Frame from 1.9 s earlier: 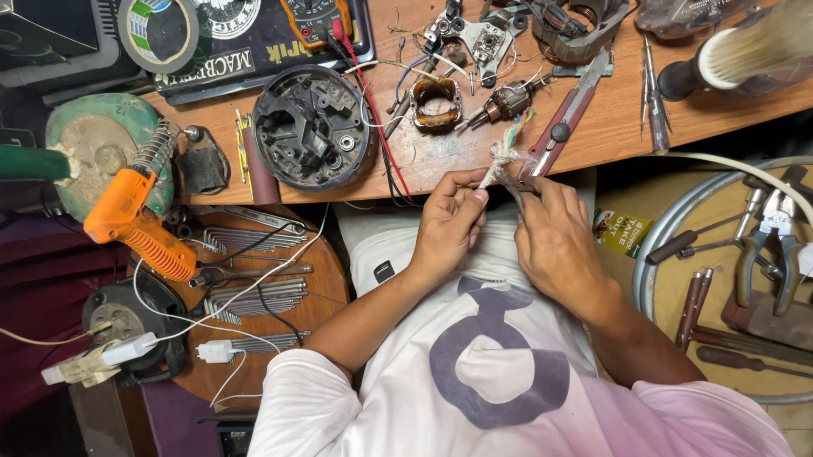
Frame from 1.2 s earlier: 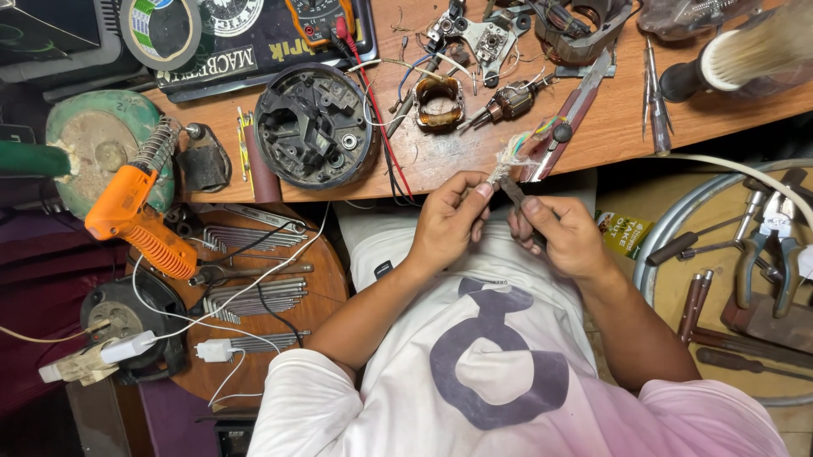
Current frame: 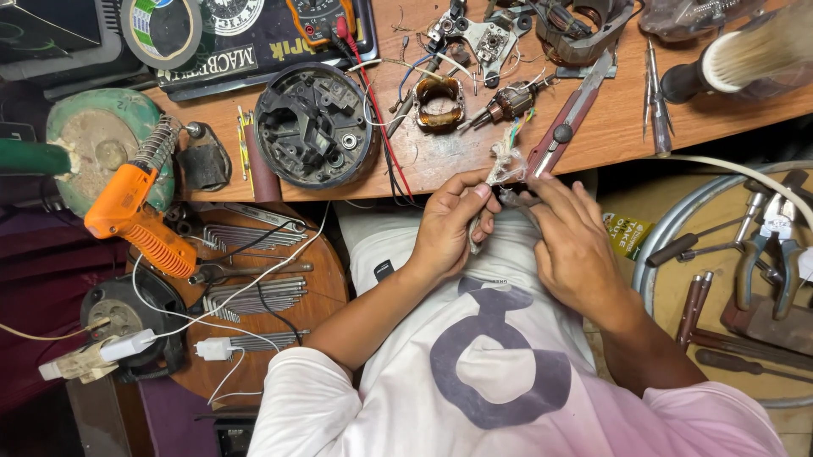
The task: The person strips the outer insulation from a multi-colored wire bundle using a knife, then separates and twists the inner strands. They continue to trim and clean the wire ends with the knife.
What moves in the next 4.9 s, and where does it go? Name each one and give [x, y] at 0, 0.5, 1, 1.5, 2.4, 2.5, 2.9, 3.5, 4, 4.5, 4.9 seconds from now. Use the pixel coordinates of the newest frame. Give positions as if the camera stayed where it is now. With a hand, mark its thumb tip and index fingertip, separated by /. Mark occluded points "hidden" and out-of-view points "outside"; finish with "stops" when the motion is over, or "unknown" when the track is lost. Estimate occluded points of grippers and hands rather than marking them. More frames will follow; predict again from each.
white cable with frayed colored wires: [500, 166] [503, 166] [508, 182] [529, 211] [506, 181] [510, 181] [510, 178] [504, 192] [505, 213] [449, 198] [461, 198]
small dark-handled cutting pliers: [531, 203] [529, 193] [530, 213] [526, 244] [528, 208] [526, 208] [531, 202] [528, 222] [513, 248] [499, 252] [491, 217]
left hand: [484, 188]/[493, 174] [497, 202]/[499, 179] [486, 193]/[498, 180] [497, 216]/[512, 211] [485, 193]/[496, 183] [488, 195]/[499, 183] [494, 200]/[500, 181] [497, 208]/[501, 199] [481, 219]/[488, 222] [431, 200]/[437, 201] [448, 213]/[456, 204]
right hand: [545, 235]/[523, 207] [543, 210]/[537, 181] [513, 218]/[522, 242] [548, 223]/[557, 281] [539, 236]/[524, 217] [535, 239]/[523, 215] [537, 237]/[529, 206] [513, 231]/[537, 244] [525, 229]/[533, 284] [486, 261]/[493, 272] [498, 235]/[494, 227]

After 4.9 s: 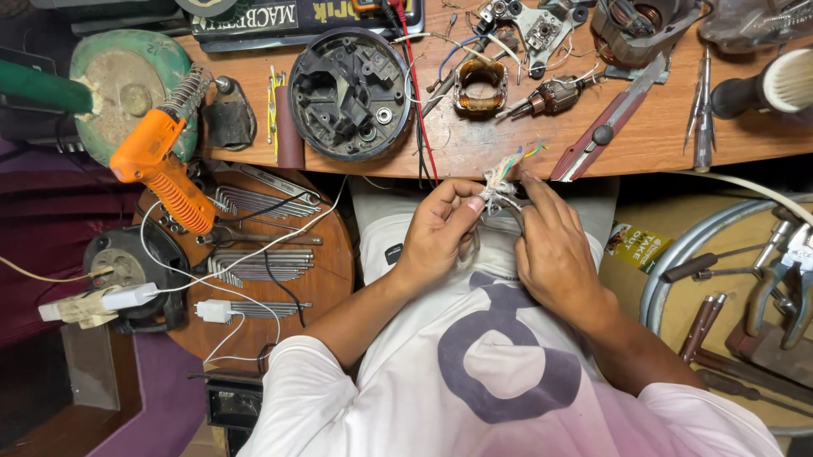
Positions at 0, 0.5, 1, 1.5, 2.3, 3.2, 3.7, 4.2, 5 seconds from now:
white cable with frayed colored wires: [493, 187] [503, 184] [505, 185] [513, 189] [518, 180] [518, 189] [515, 192] [510, 187] [501, 180]
small dark-handled cutting pliers: [521, 211] [533, 201] [531, 210] [550, 220] [540, 206] [546, 224] [538, 227] [539, 228] [562, 225]
left hand: [477, 201]/[486, 193] [492, 201]/[498, 191] [498, 204]/[502, 199] [496, 198]/[509, 192] [505, 187]/[509, 177] [505, 196]/[511, 193] [504, 199]/[507, 200] [503, 200]/[502, 201] [481, 188]/[492, 178]
right hand: [525, 230]/[522, 222] [538, 224]/[528, 194] [537, 227]/[538, 227] [539, 247]/[526, 252] [539, 229]/[533, 213] [525, 224]/[541, 254] [524, 234]/[520, 261] [521, 231]/[535, 251] [546, 239]/[524, 234]

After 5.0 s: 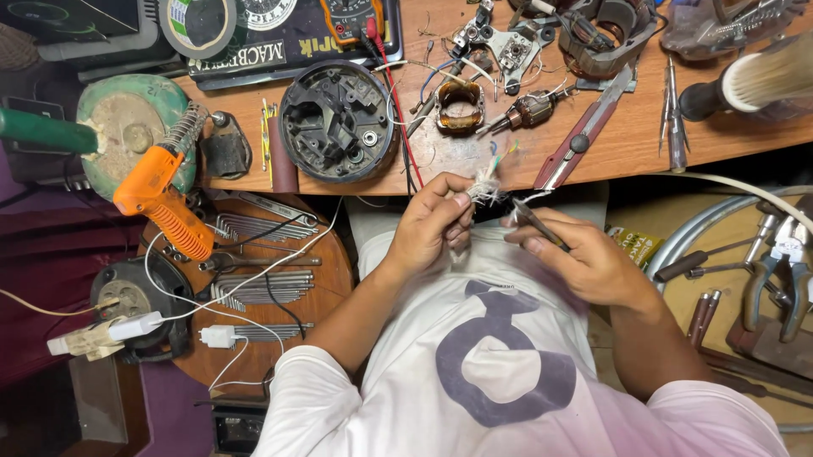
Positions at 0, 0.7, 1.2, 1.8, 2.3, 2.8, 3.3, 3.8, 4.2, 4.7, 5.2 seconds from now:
white cable with frayed colored wires: [484, 189] [492, 189] [512, 205] [519, 208] [506, 195] [500, 190] [499, 185] [502, 188] [511, 190] [509, 198] [502, 199]
small dark-handled cutting pliers: [539, 226] [521, 219] [529, 245] [535, 241] [533, 219] [617, 176] [621, 134] [629, 133] stops
left hand: [465, 198]/[475, 188] [483, 204]/[487, 193] [499, 210]/[506, 210] [504, 210]/[504, 211] [496, 202]/[499, 199] [494, 208]/[491, 192] [480, 192]/[487, 189] [491, 200]/[496, 190] [503, 201]/[507, 181] [505, 207]/[508, 199] [491, 198]/[493, 192]
right hand: [529, 242]/[509, 239] [506, 224]/[519, 232] [543, 227]/[545, 279] [523, 249]/[505, 254] [519, 230]/[526, 231] [594, 183]/[595, 179] [592, 156]/[597, 139] [506, 202]/[500, 196] [516, 200]/[524, 194] [511, 205]/[529, 203] [513, 202]/[531, 197]

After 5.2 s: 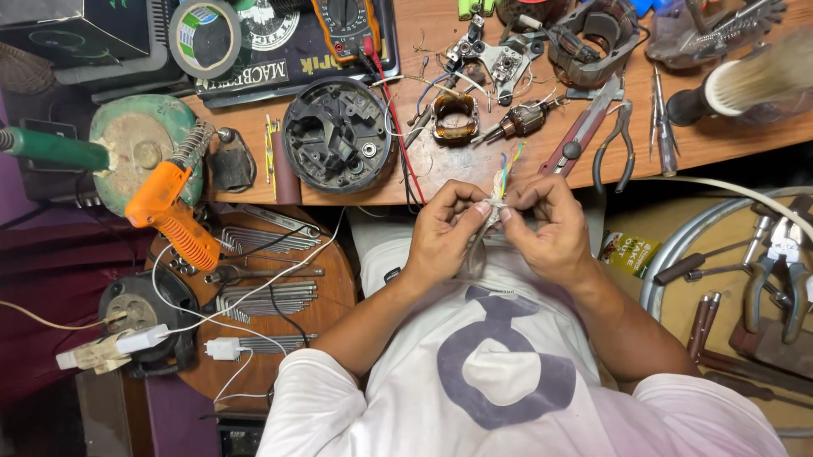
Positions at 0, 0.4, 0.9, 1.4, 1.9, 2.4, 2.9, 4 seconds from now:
white cable with frayed colored wires: [495, 206] [501, 201] [506, 204] [503, 196] [499, 200] [503, 198] [485, 189] [488, 196]
left hand: [484, 205]/[487, 199] [498, 210]/[494, 194] [492, 204]/[495, 197] [495, 212]/[499, 201] [498, 211]/[498, 198] [497, 206]/[500, 188] [472, 192]/[477, 189] [472, 186]/[476, 183]
right hand: [506, 208]/[522, 204] [513, 203]/[537, 202] [527, 200]/[554, 206] [512, 199]/[531, 203] [498, 212]/[510, 212] [511, 195]/[512, 188] [542, 189]/[548, 185] [518, 246]/[515, 245]

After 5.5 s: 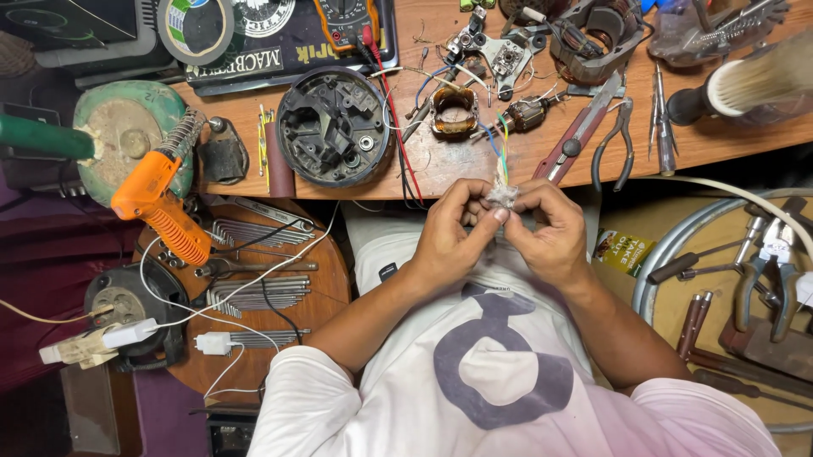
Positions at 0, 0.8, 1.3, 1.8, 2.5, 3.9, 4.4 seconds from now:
left hand: [500, 213]/[493, 200] [484, 196]/[486, 193] [496, 206]/[493, 178] [490, 199]/[497, 183] [496, 202]/[492, 183] [476, 188]/[478, 180] [484, 188]/[491, 181]
right hand: [501, 211]/[515, 212] [506, 200]/[511, 194] [521, 204]/[526, 198] [511, 212]/[531, 191] [507, 200]/[509, 190] [514, 217]/[527, 196] [546, 188]/[543, 190]

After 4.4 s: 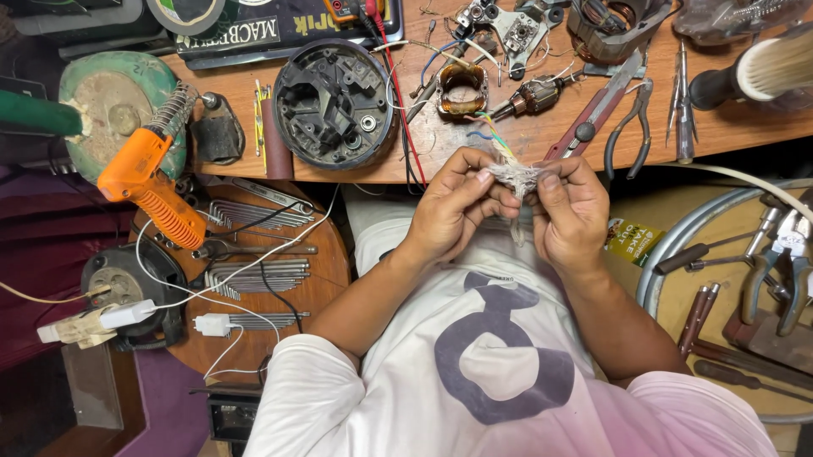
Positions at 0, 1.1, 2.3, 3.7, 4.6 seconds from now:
white cable with frayed colored wires: [514, 176] [516, 175] [517, 154] [525, 154] [528, 156]
red utility knife: [591, 121] [591, 121] [550, 209] [487, 191] [481, 191]
left hand: [488, 176]/[495, 169] [500, 189]/[515, 190] [483, 181]/[485, 171] [495, 185]/[508, 173] [480, 176]/[510, 168]
right hand: [551, 177]/[548, 179] [519, 196]/[512, 191] [534, 234]/[573, 196] [497, 217]/[513, 199] [503, 217]/[491, 199]

